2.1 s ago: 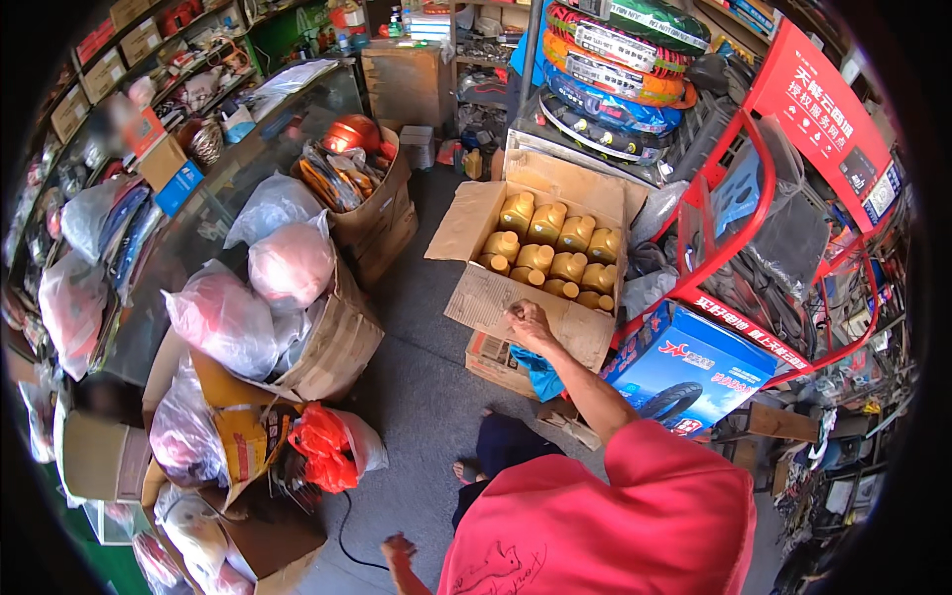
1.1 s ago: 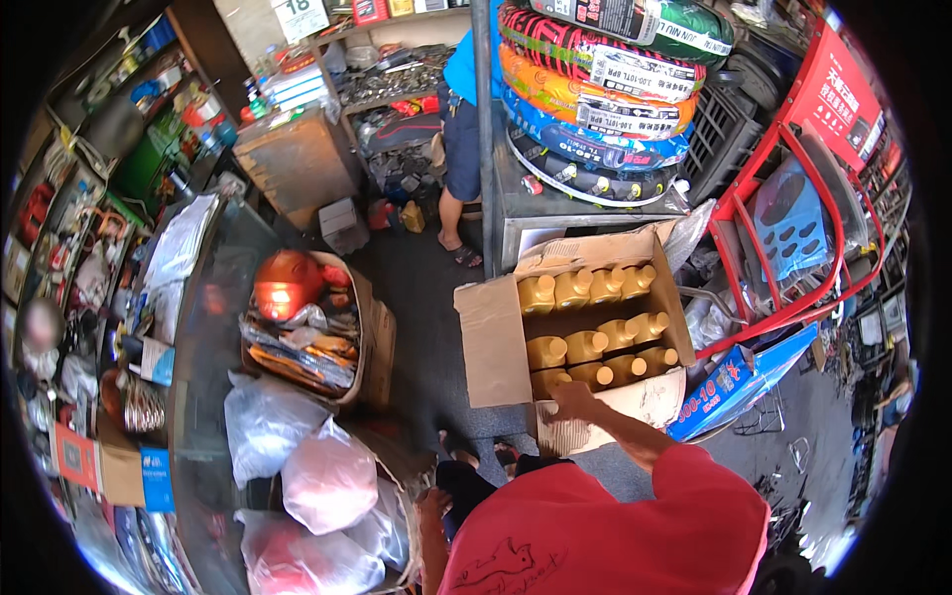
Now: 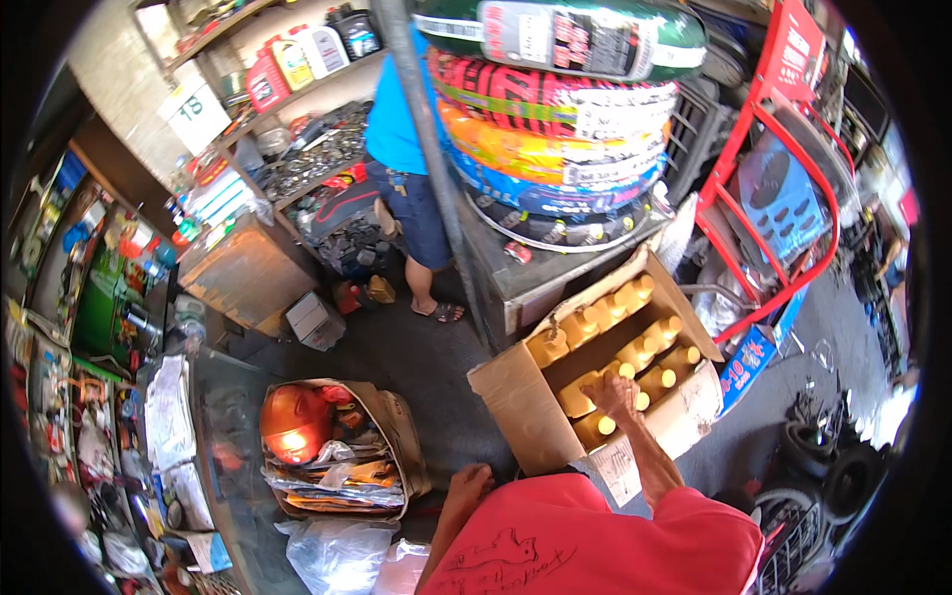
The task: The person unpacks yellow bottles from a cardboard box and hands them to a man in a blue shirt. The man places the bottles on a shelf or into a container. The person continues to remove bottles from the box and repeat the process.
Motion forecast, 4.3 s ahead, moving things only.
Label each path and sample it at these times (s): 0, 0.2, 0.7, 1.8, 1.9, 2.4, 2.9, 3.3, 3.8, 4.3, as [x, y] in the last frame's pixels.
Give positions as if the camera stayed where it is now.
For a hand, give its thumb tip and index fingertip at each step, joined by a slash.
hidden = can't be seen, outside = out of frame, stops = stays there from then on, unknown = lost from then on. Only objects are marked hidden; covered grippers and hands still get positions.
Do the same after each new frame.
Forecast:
yellow plastic oil bottle: [582, 394] [590, 381] [518, 389] [445, 387] [446, 387] [452, 395] [523, 426] [564, 417] [524, 398] [476, 378]
left hand: [484, 467]/[487, 467] [502, 428]/[500, 427] [472, 367]/[508, 372] [417, 372]/[450, 370] [418, 370]/[451, 367] [424, 382]/[445, 375] [483, 426]/[503, 429] [533, 440]/[518, 404] [535, 439]/[506, 374] [492, 409]/[461, 359]
right hand: [583, 391]/[604, 384] [601, 380]/[625, 370] [524, 367]/[554, 343] [429, 385]/[458, 354] [435, 381]/[460, 354] [442, 378]/[471, 360] [524, 417]/[546, 397] [565, 411]/[589, 393] [529, 390]/[555, 375] [479, 372]/[503, 358]

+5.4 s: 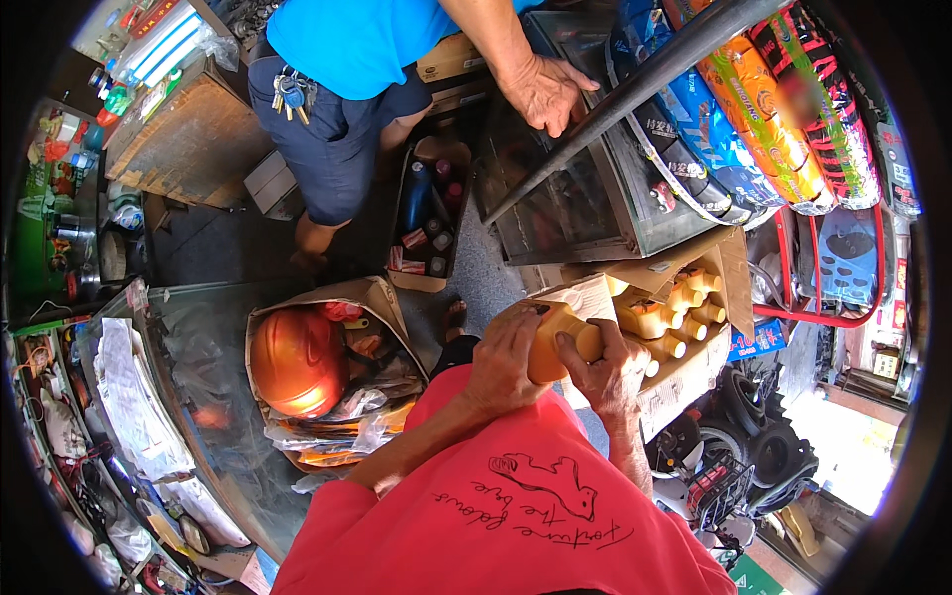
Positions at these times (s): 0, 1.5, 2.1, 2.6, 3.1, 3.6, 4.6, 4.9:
yellow plastic oil bottle: [558, 342] [508, 326] [506, 323] [495, 308] [489, 301] [477, 279] [447, 178] [445, 185]
left hand: [551, 364]/[536, 313] [502, 350]/[492, 305] [506, 348]/[488, 304] [499, 337]/[478, 295] [496, 330]/[470, 290] [495, 301]/[457, 269] [449, 200]/[423, 149] [455, 213]/[426, 167]
right hand: [562, 339]/[587, 330] [621, 226]/[645, 230] [614, 229]/[639, 231] [618, 229]/[640, 235] [619, 232]/[641, 239] [678, 110]/[711, 109] [699, 68]/[734, 90] [694, 59]/[728, 83]

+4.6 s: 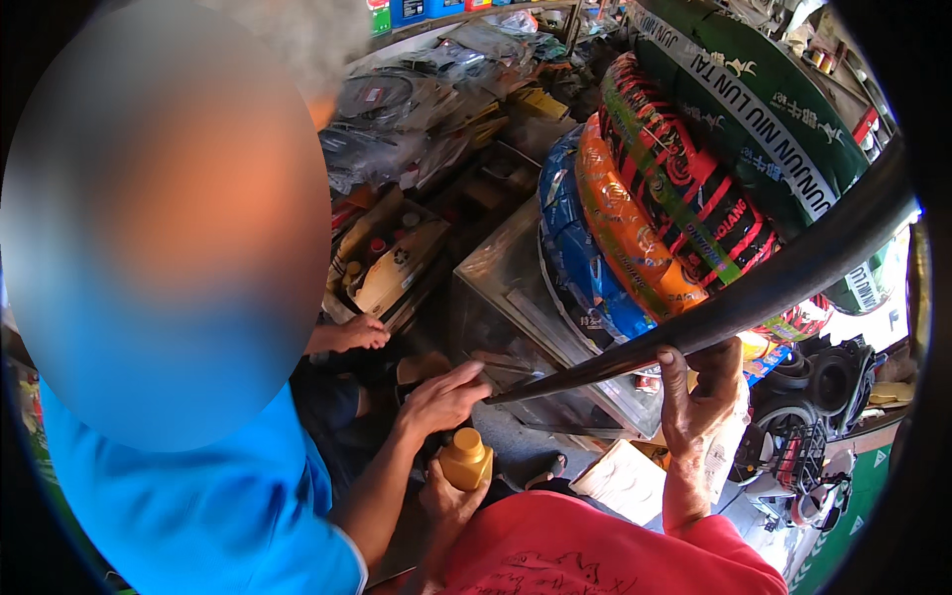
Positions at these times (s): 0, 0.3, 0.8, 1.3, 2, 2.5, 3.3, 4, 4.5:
yellow plastic oil bottle: [466, 463] [465, 463] [490, 399] [507, 465] [490, 451] [490, 408] [496, 257] [478, 232] [479, 237]
left hand: [478, 478]/[433, 449] [485, 481]/[442, 456] [519, 427]/[459, 390] [522, 474]/[471, 447] [505, 459]/[456, 437] [510, 417]/[462, 400] [528, 274]/[468, 251] [514, 277]/[458, 245] [517, 284]/[471, 257]
right hand: [659, 347]/[693, 335] [655, 347]/[688, 338] [614, 346]/[654, 326] [564, 336]/[610, 309] [574, 330]/[585, 345] [573, 335]/[590, 341] [571, 328]/[589, 319] [569, 330]/[588, 333] [572, 335]/[595, 335]

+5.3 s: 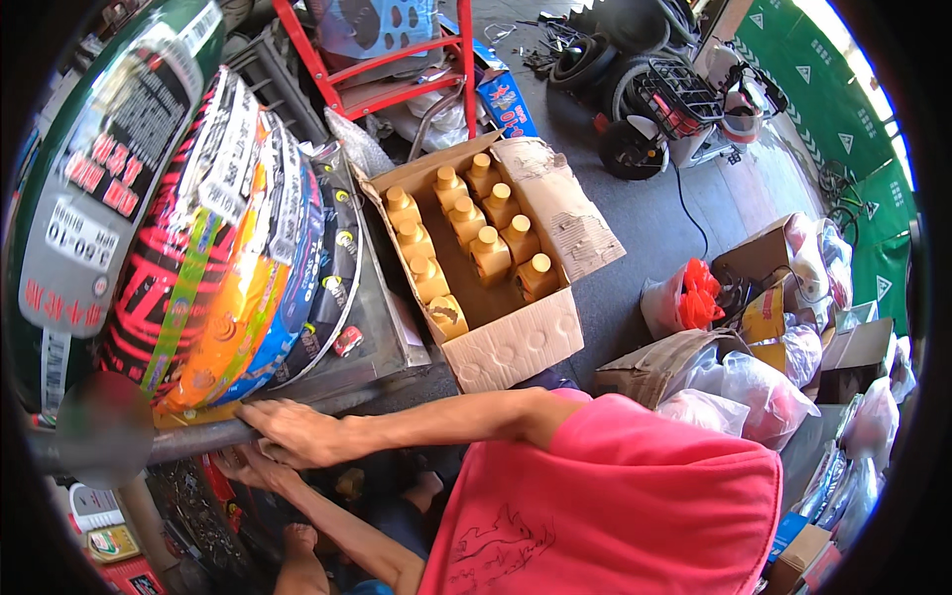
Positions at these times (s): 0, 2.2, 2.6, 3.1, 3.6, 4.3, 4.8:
yellow plastic oil bottle: [535, 277] [505, 295] [506, 293] [506, 290] [510, 286] stops
left hand: [233, 438]/[215, 442] [165, 420]/[195, 429] [169, 410]/[190, 415] [184, 399]/[209, 403] [219, 378]/[229, 385] [237, 376]/[232, 371] [217, 420]/[212, 443]
right hand: [274, 454]/[251, 416] [498, 294]/[504, 282] [498, 292]/[501, 274] [499, 289]/[508, 273] [504, 279]/[516, 264] [513, 274]/[522, 255] [510, 274]/[521, 262]

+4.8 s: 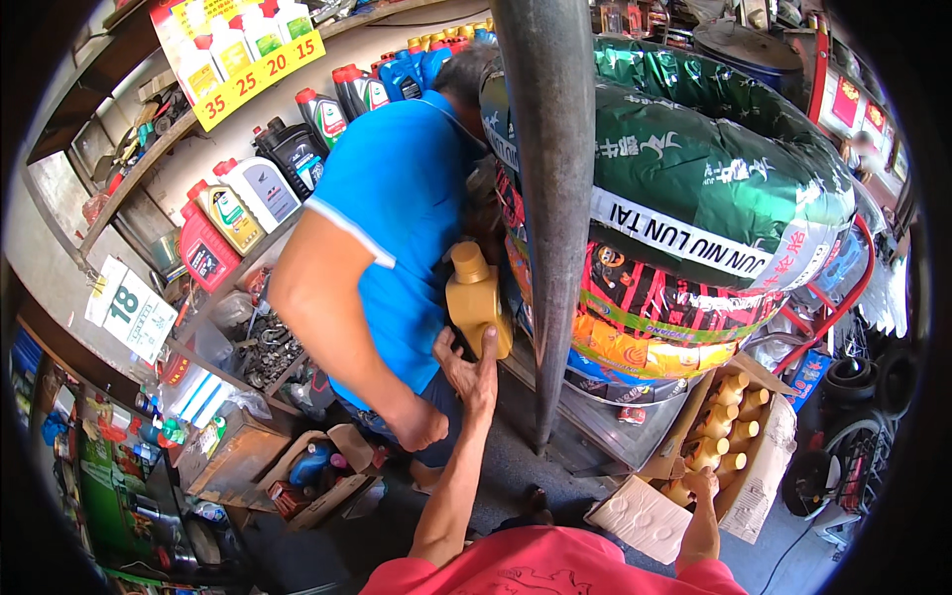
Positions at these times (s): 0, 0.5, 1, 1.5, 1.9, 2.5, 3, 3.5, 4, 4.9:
yellow plastic oil bottle: [478, 305] [481, 292] stops
left hand: [493, 330]/[451, 326] [503, 303]/[453, 268] [500, 307]/[451, 269] [504, 312]/[452, 272] stops

